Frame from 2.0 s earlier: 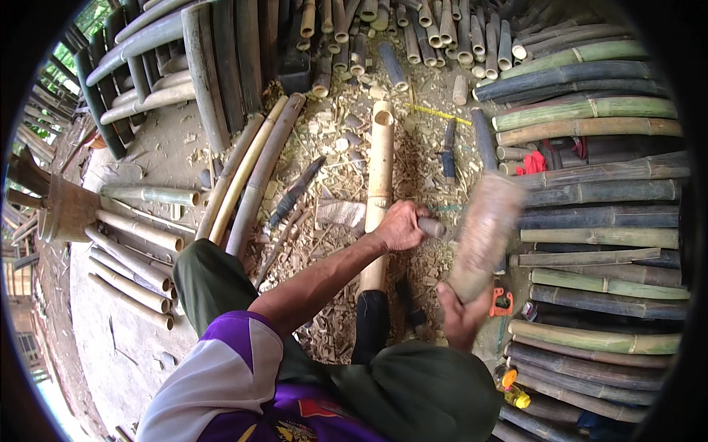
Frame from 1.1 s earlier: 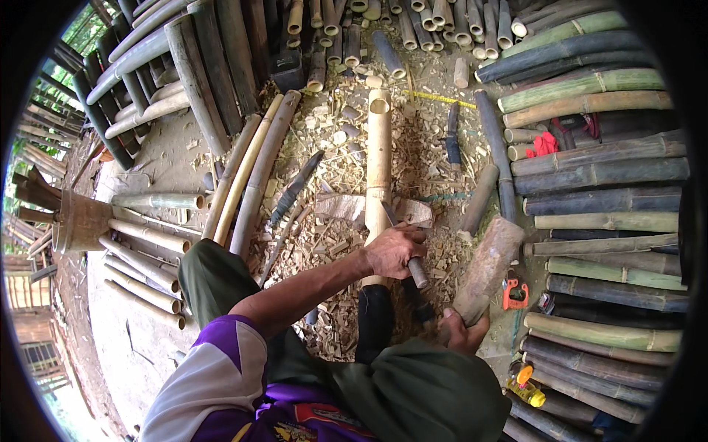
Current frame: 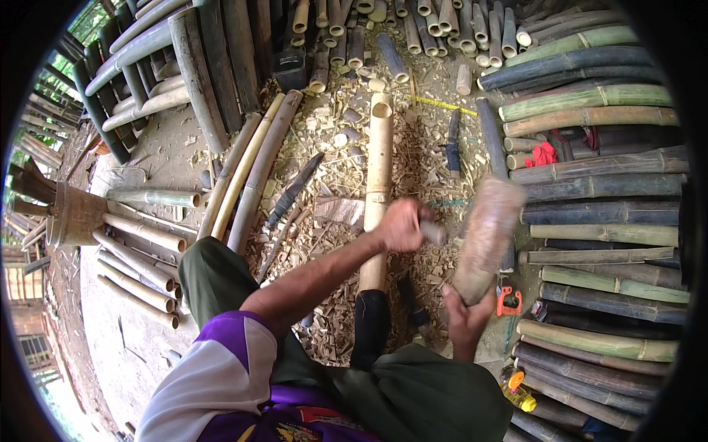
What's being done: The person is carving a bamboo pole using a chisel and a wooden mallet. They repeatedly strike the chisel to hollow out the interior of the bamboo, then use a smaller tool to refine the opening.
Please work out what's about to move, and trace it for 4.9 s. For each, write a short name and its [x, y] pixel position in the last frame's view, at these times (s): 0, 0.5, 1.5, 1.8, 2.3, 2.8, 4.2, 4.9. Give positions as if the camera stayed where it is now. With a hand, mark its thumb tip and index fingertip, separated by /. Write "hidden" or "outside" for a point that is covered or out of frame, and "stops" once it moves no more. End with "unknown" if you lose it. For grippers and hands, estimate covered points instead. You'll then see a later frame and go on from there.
wooden mallet: [486, 241] [501, 255] [616, 56] [459, 130] [535, 195] [513, 233] [501, 217] [469, 82]
chisel: [424, 227] [415, 145] [433, 151] [430, 173] [418, 198] [404, 185] [400, 153] [389, 145]
left hand: [430, 224]/[423, 223] [435, 157]/[423, 165] [418, 145]/[429, 143] [440, 180]/[443, 180] [421, 220]/[418, 221] [423, 203]/[423, 203] [424, 160]/[414, 171] [426, 157]/[414, 163]
right hand: [449, 289]/[477, 265] [468, 295]/[482, 272] [586, 69]/[585, 69] [458, 179]/[480, 172] [516, 238]/[525, 219] [496, 271]/[506, 258] [492, 262]/[503, 244] [472, 156]/[485, 127]

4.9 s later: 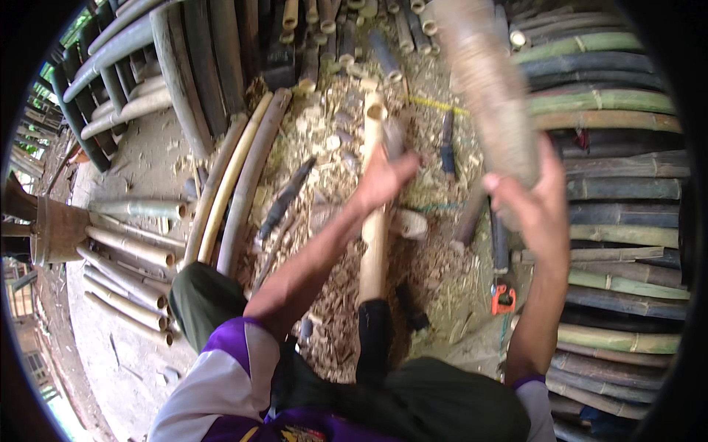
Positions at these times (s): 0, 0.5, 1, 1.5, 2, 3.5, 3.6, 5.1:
wooden mallet: [492, 94] [516, 130] [431, 153] [443, 300] stops
chisel: [392, 149] [396, 160] [400, 184] [293, 272] [295, 280] stops
pale bamboo pole with carved holes: [375, 210] [375, 210] [375, 210] [375, 210] [378, 228] [378, 204] [378, 204] [390, 200]
large knife with dark handle: [285, 199] [285, 199] [285, 199] [285, 199] [285, 199] [285, 197] [283, 199] [388, 221]
left hand: [432, 164]/[419, 169] [417, 172]/[418, 172] [416, 185]/[415, 178] [321, 278]/[317, 269] [370, 301]/[369, 304] [290, 216]/[275, 202] [276, 219]/[261, 205] [398, 281]/[381, 272]
right hand: [494, 173]/[503, 141] [510, 197]/[514, 164] [437, 221]/[458, 185] [435, 327]/[450, 320] [442, 324]/[451, 318] [438, 327]/[452, 319] [436, 330]/[451, 322] [410, 225]/[414, 221]

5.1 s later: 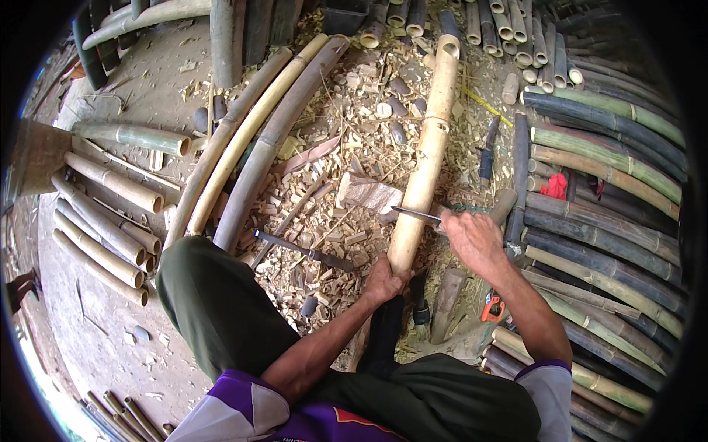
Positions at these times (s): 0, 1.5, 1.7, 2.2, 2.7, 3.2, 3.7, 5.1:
large knife with dark handle: [437, 219] [435, 308] [432, 308] [442, 296] [458, 262] [465, 230] [458, 234] [449, 227]
tapered brown bamboo stick: [215, 144] [229, 125] [234, 117] [422, 162] [549, 307] [525, 302] [514, 300] [517, 300]
left hand: [411, 273]/[392, 259] [229, 145]/[205, 134] [240, 137]/[223, 125] [420, 147]/[410, 144] [545, 320]/[564, 280] [552, 326]/[566, 303] [545, 332]/[559, 312] [548, 323]/[560, 303]
right hand: [451, 226]/[456, 223] [434, 320]/[433, 327] [430, 322]/[429, 328] [426, 306]/[421, 306] [425, 300]/[429, 283] [434, 264]/[440, 244] [464, 248]/[463, 255] [442, 251]/[439, 244]

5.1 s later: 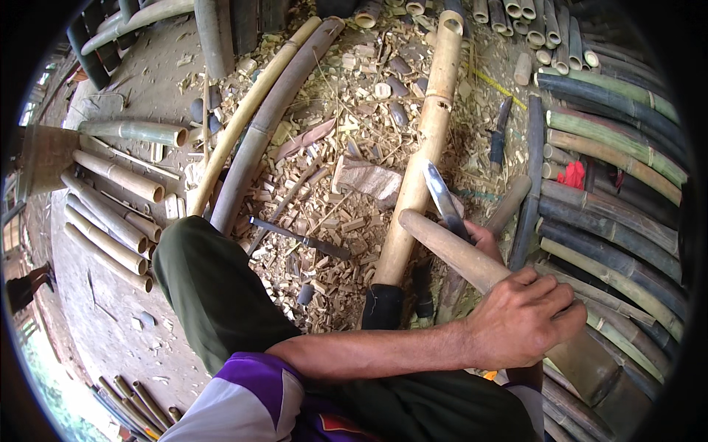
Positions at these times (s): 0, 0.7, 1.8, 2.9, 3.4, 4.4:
large knife with dark handle: [450, 213] [425, 247] [498, 280] [358, 46] [346, 138] [382, 184]
tapered brown bamboo stick: [520, 301] [539, 305] [519, 222] stops
left hand: [553, 332]/[569, 310] [544, 321]/[565, 296] [472, 297]/[476, 266] [368, 56]/[377, 59] [352, 163]/[353, 166] [371, 186]/[346, 175]
right hand: [443, 240]/[440, 232] [461, 261]/[466, 253] [486, 302]/[491, 283] [399, 273]/[416, 257] [377, 239]/[387, 225] [443, 316]/[454, 309]

